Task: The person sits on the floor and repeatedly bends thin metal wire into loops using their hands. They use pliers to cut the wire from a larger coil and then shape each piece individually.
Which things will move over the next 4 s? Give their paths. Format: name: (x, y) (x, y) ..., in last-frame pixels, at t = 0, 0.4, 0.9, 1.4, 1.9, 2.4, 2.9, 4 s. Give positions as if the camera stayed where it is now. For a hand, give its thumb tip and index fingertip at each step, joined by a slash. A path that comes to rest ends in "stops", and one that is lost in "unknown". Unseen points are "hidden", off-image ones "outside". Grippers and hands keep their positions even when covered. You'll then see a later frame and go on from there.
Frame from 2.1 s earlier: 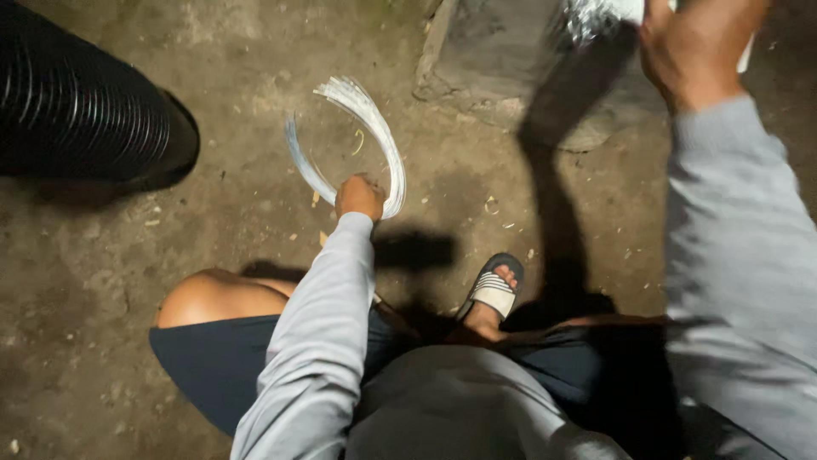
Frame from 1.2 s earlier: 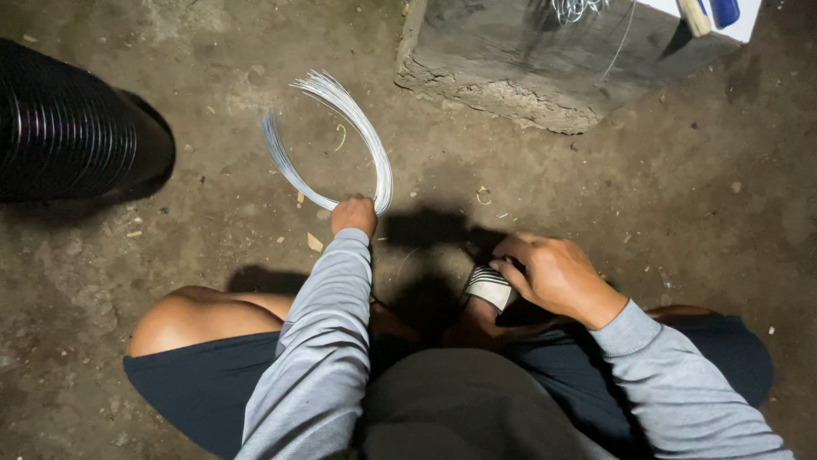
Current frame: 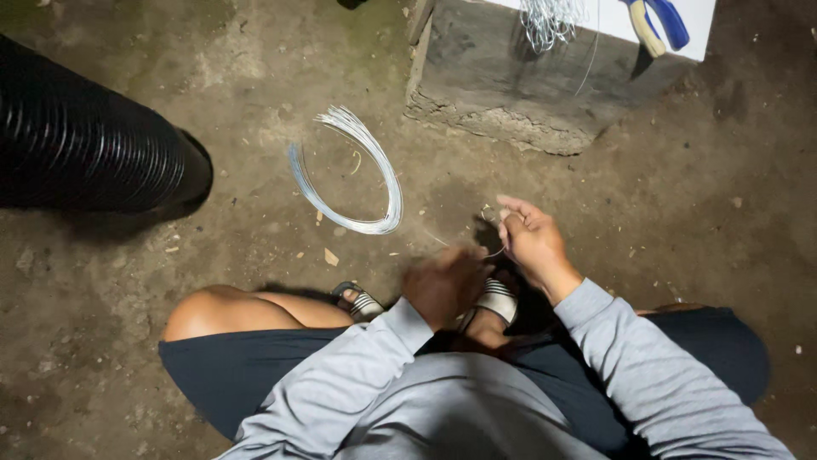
single thin metal wire strand: (493, 254) (505, 252) (470, 225) (435, 187) (461, 203) (406, 240) (423, 242) (471, 204)
left hand: (480, 268)/(479, 246) (355, 188)/(300, 167) (348, 172)/(360, 159) (426, 198)/(432, 187) (446, 221)/(450, 210) (378, 178)/(395, 169) (288, 181)/(303, 170) (407, 209)/(381, 193)
right hand: (503, 211)/(498, 196) (508, 209)/(511, 181) (473, 245)/(465, 220) (471, 225)/(472, 199) (475, 202)/(480, 188) (423, 256)/(425, 225) (454, 255)/(457, 250) (499, 209)/(496, 210)

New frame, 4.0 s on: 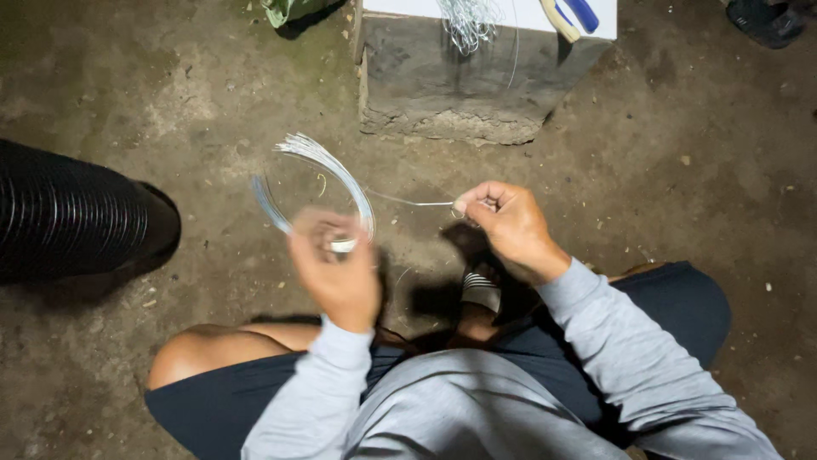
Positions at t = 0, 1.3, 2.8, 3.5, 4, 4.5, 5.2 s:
single thin metal wire strand: (434, 204) (435, 236) (447, 231) (447, 239) (462, 238) (433, 212) (402, 193)
left hand: (369, 216)/(342, 205) (428, 235)/(431, 232) (450, 244)/(450, 256) (450, 255)/(451, 263) (448, 250)/(452, 229) (426, 220)/(429, 220) (400, 198)/(412, 193)
right hand: (461, 205)/(458, 206) (448, 237)/(443, 242) (477, 257)/(473, 243) (467, 259)/(466, 255) (473, 254)/(471, 246) (483, 193)/(479, 165) (499, 156)/(487, 144)

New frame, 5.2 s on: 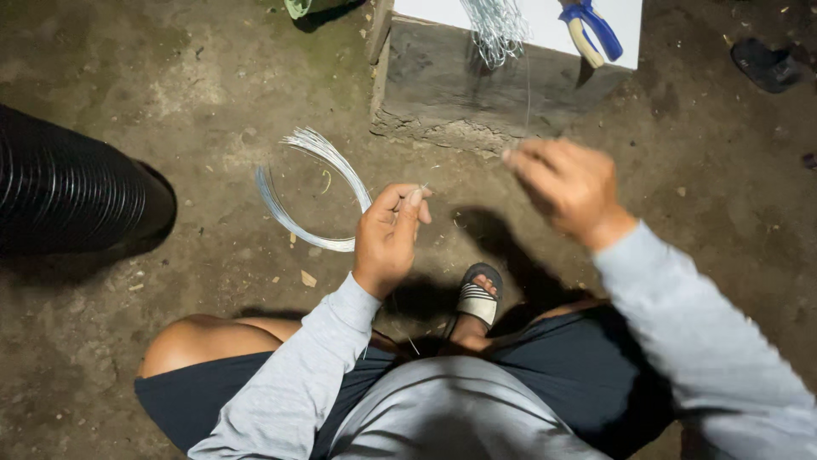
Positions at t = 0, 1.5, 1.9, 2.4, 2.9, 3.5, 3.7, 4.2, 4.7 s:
single thin metal wire strand: (419, 194) (446, 199) (451, 205) (444, 205) (440, 205) (460, 237) (452, 224) (450, 224) (453, 235)
left hand: (417, 199)/(429, 196) (438, 208)/(439, 199) (444, 212)/(446, 206) (440, 214)/(446, 213) (433, 209)/(439, 208) (448, 242)/(450, 239) (441, 231)/(446, 225) (443, 235)/(447, 223) (441, 240)/(446, 234)
right hand: (519, 166)/(509, 154) (493, 172)/(478, 178) (493, 174)/(477, 182) (478, 181)/(466, 187) (455, 217)/(454, 208) (470, 218)/(463, 219) (460, 229)/(456, 232) (467, 238)/(478, 238) (464, 234)/(458, 239)

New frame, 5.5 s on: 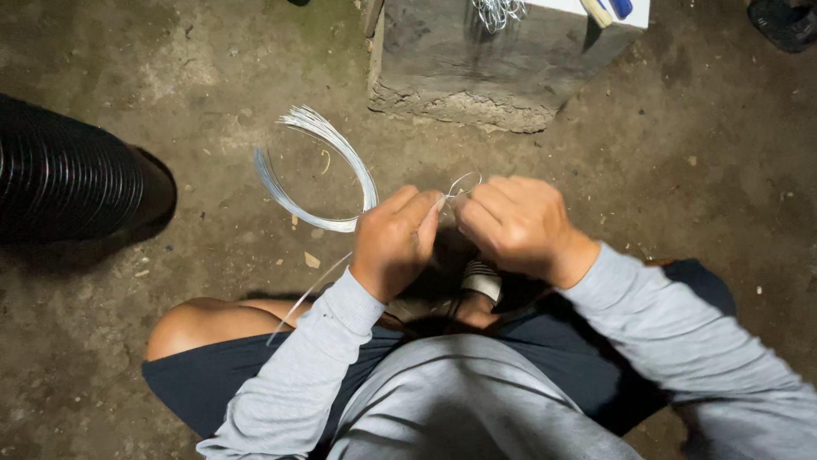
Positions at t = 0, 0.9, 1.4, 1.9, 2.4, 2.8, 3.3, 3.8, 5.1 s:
pliers with blue and cream handles: (608, 9) (608, 9) (608, 9) (608, 9) (608, 9) (608, 9) (608, 9) (608, 9) outside
single thin metal wire strand: (446, 198) (450, 205) (452, 213) (457, 220) (453, 220) (454, 225) (463, 237) (462, 233) (419, 128)
left hand: (435, 210)/(439, 199) (434, 219)/(441, 206) (441, 220)/(442, 210) (445, 229)/(447, 221) (438, 231)/(440, 225) (436, 236)/(438, 230) (448, 255)/(454, 243) (447, 237)/(441, 234) (412, 190)/(411, 171)
right hand: (459, 216)/(470, 213) (463, 213)/(461, 222) (464, 226)/(462, 200) (468, 214)/(472, 219) (474, 228)/(469, 210) (465, 232)/(469, 221) (476, 247)/(484, 241) (509, 246)/(509, 239) (576, 9)/outside

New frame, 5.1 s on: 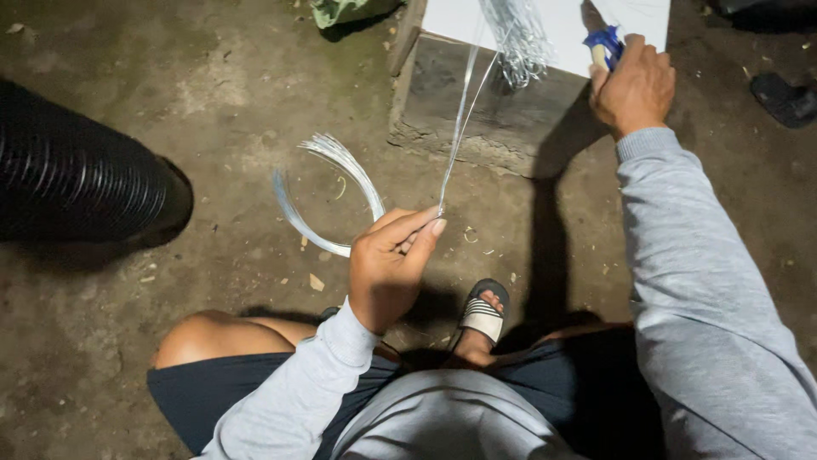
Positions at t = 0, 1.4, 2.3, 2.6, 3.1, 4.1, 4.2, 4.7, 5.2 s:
pliers with blue and cream handles: (604, 43) (456, 266) (459, 266) (461, 269) (464, 270) (469, 274) (469, 274) (468, 275) (475, 279)
single thin metal wire strand: (449, 172) (451, 200) (455, 199) (457, 202) (467, 203) (479, 207) (480, 207) (486, 211) (496, 227)
left hand: (436, 229)/(437, 211) (421, 243)/(419, 232) (424, 234)/(428, 227) (425, 236)/(429, 233) (432, 238)/(445, 240) (433, 238)/(449, 247) (434, 238)/(449, 247) (435, 242)/(451, 251) (443, 251)/(457, 263)
right hand: (597, 71)/(627, 50) (465, 283)/(473, 274) (460, 283)/(460, 271) (460, 283)/(466, 277) (466, 283)/(465, 268) (465, 288)/(470, 278) (466, 287)/(468, 277) (461, 291)/(458, 279) (467, 283)/(460, 264)

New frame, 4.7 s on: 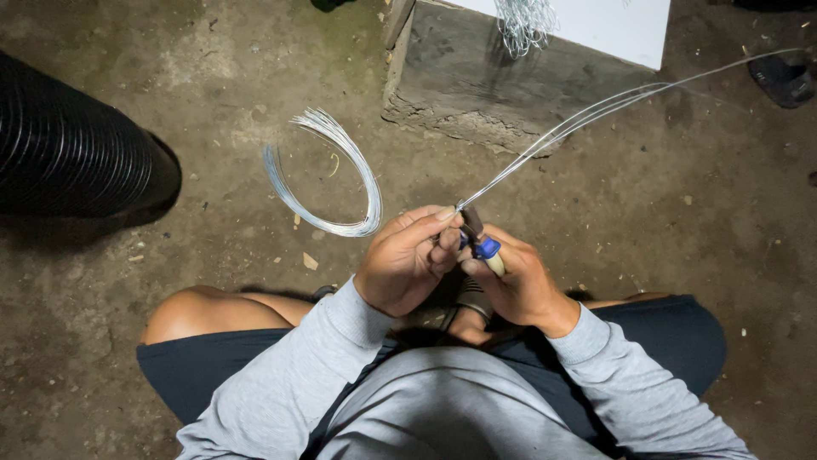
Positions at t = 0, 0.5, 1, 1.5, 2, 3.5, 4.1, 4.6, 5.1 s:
pliers with blue and cream handles: (480, 243) (487, 247) (493, 246) (493, 248) (496, 235) (609, 12) (609, 12) hidden hidden
single thin metal wire strand: (495, 181) (506, 197) (519, 209) (520, 210) (509, 188) (481, 154) (489, 161) hidden hidden
left hand: (442, 213)/(459, 222) (450, 221)/(465, 234) (463, 236)/(469, 251) (461, 243)/(468, 260) (453, 236)/(469, 246) (442, 218)/(441, 209) (457, 218)/(454, 207) (437, 258)/(426, 243) (364, 242)/(353, 227)
right hand: (466, 264)/(464, 251) (472, 255)/(466, 236) (469, 255)/(477, 240) (475, 259)/(478, 236) (490, 242)/(493, 229) (442, 195)/(439, 195) (463, 187)/(454, 180) outside unknown

